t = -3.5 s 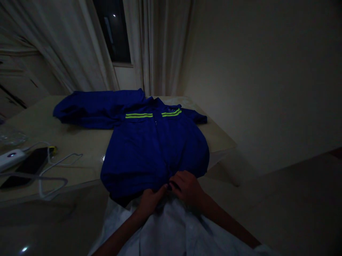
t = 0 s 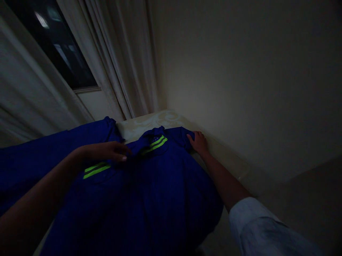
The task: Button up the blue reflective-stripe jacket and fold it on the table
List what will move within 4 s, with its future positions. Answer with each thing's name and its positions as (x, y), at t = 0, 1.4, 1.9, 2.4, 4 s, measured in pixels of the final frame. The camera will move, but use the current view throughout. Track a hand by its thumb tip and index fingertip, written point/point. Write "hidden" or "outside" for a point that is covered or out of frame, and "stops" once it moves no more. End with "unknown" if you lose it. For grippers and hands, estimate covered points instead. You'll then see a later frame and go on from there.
blue reflective-stripe jacket: (144, 188) (152, 185) (147, 186) (138, 198) (135, 197)
left hand: (128, 146)/(126, 144) (154, 156)/(155, 148) (139, 145)/(141, 139) (80, 159)/(96, 160) (94, 165)/(92, 169)
right hand: (188, 135)/(192, 133) (203, 121)/(204, 124) (167, 142)/(160, 131) (161, 162)/(157, 152) (161, 140)/(165, 139)

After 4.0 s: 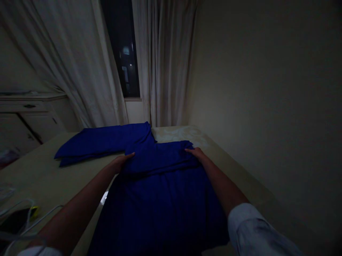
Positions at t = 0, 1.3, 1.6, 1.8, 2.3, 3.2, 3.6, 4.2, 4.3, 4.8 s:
blue reflective-stripe jacket: (160, 188) (151, 207) (154, 229) (154, 181) (152, 167) (195, 171) (197, 145) (200, 146) (200, 145) (199, 140)
left hand: (140, 154)/(135, 157) outside outside/(76, 247) (99, 175)/(90, 160) (113, 181)/(103, 174) (137, 192)/(140, 188) (138, 195)/(141, 193) (139, 197)/(142, 197) (141, 193)/(143, 194) (144, 155)/(146, 149)
right hand: (186, 149)/(190, 149) (228, 220)/(222, 203) (247, 196)/(243, 188) (209, 136)/(209, 134) (176, 180)/(171, 173) (175, 188)/(178, 172) (188, 153)/(186, 147) (201, 164)/(198, 159) (200, 160)/(197, 156) (194, 155)/(193, 149)

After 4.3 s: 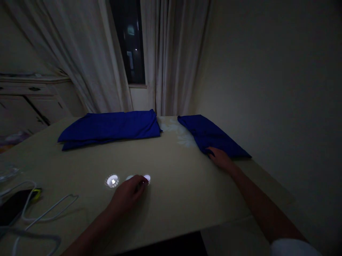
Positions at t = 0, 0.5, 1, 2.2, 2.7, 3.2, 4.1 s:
blue reflective-stripe jacket: (211, 136) (209, 130) (214, 129) stops
blue reflective-stripe jacket with white logo: (113, 126) (113, 126) (115, 126) (162, 149) (162, 155) (166, 177) (171, 168)
left hand: (145, 182)/(147, 184) (149, 143)/(151, 138) (144, 122)/(141, 126) (120, 121)/(117, 119) unknown
right hand: (209, 153)/(206, 147) (202, 146)/(202, 140) (202, 146)/(202, 141) (208, 131)/(209, 128) (235, 170)/(230, 166) (182, 137)/(186, 135) (125, 132)/(123, 121)

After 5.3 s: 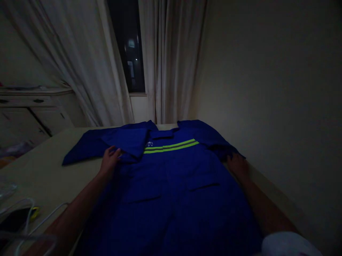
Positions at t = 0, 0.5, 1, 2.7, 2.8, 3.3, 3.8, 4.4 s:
blue reflective-stripe jacket with white logo: (171, 185) (168, 185) (165, 184) (170, 179) stops
right hand: (228, 157)/(232, 154) (228, 157)/(231, 156) (228, 157)/(232, 156) (228, 157)/(232, 156) (228, 157)/(232, 156) (229, 157)/(233, 154) (173, 164)/(178, 160) (172, 168)/(171, 160)

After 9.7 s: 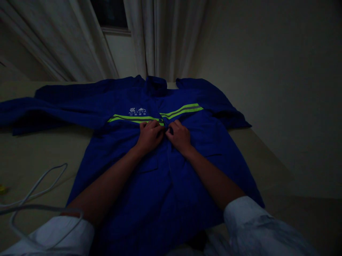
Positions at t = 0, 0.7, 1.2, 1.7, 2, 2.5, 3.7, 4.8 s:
left hand: (162, 131)/(165, 130) (159, 130)/(164, 128) (159, 131)/(165, 129) (163, 131)/(165, 123) (163, 133)/(165, 128) (162, 147)/(168, 144) (167, 150)/(168, 147) (163, 149)/(168, 145)
right hand: (169, 129)/(168, 130) (168, 130)/(166, 129) (170, 127)/(169, 128) (167, 153)/(169, 147) (172, 152)/(171, 149) (172, 148)/(172, 145) (173, 146)/(173, 144) (172, 148)/(172, 146)

